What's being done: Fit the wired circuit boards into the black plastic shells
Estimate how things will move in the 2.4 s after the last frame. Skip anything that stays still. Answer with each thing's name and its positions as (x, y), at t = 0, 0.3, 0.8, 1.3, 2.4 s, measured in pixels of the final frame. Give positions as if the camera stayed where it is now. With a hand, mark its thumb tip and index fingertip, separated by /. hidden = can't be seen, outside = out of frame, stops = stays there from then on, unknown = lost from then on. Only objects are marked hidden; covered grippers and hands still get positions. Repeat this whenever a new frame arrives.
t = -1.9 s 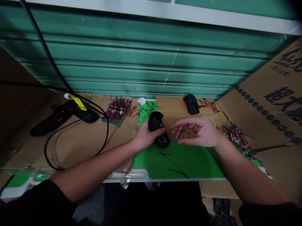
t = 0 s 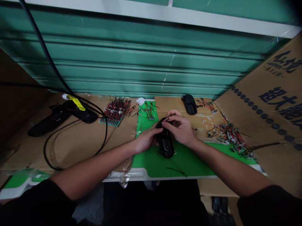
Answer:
small wired circuit board: (166, 121) (166, 122) (164, 127) (166, 127) (166, 134)

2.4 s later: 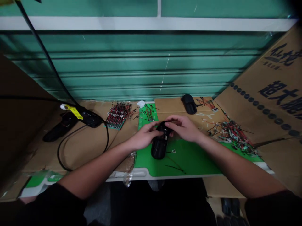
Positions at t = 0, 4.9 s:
right hand: (164, 124)/(164, 125) (188, 107)/(193, 99)

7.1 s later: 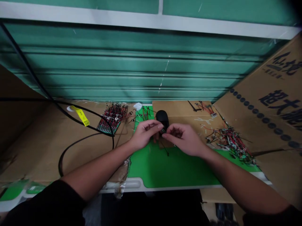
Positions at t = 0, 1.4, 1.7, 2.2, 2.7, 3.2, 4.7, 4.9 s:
black plastic shell: (162, 119) (162, 119) (162, 119) (162, 119) (162, 119) (162, 119) (162, 125) (161, 128)
small wired circuit board: (163, 135) (159, 126) (159, 132) (171, 122) (170, 123) (172, 125) (176, 127) (174, 128)
left hand: (164, 126)/(163, 129) (161, 120)/(159, 124) (162, 124)/(161, 125) (162, 123)/(161, 123) (163, 125)/(163, 125) (164, 127)/(164, 129) (160, 136)/(166, 119) (159, 130)/(168, 124)
right hand: (162, 137)/(166, 138) (164, 133)/(161, 124) (163, 135)/(158, 132) (169, 123)/(168, 123) (165, 129)/(165, 122) (165, 130)/(163, 124) (167, 131)/(166, 128) (165, 132)/(164, 130)

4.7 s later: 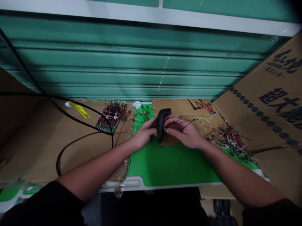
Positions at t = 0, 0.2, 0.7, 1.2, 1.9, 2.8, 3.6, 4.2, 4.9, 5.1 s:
black plastic shell: (162, 124) (161, 127) (157, 130) (158, 130) (158, 131) (157, 131) (157, 132) (152, 128) (153, 129) (157, 132)
small wired circuit board: (176, 126) (174, 127) (172, 131) (171, 131) (173, 131) (170, 132) (170, 135) (168, 135) (166, 128) (167, 130)
left hand: (160, 134)/(165, 118) (158, 129)/(168, 123) (153, 126)/(165, 123) (155, 127)/(162, 121) (156, 128)/(164, 122) (155, 129)/(161, 123) (166, 127)/(164, 125) (158, 123)/(159, 124) (159, 128)/(160, 124) (164, 133)/(162, 125)
right hand: (167, 130)/(166, 127) (165, 131)/(164, 129) (166, 130)/(164, 124) (166, 130)/(163, 125) (167, 128)/(164, 126) (162, 129)/(166, 128) (164, 130)/(163, 131) (165, 144)/(162, 134) (169, 128)/(168, 124) (169, 127)/(168, 126)

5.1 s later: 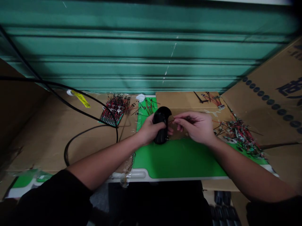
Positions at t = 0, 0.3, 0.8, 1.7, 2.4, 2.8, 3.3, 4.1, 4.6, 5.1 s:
black plastic shell: (161, 125) (166, 131) (167, 132) stops
small wired circuit board: (172, 123) (173, 128) (173, 126) (173, 126) (173, 126) (173, 124) (172, 125) (172, 130) stops
left hand: (169, 126)/(167, 118) (174, 132)/(172, 119) (172, 128)/(173, 118) (168, 124)/(175, 117) (173, 123)/(175, 121) (172, 125)/(171, 122) (172, 126)/(173, 121) (171, 127)/(174, 121) (172, 127)/(175, 120) (173, 132)/(177, 123)

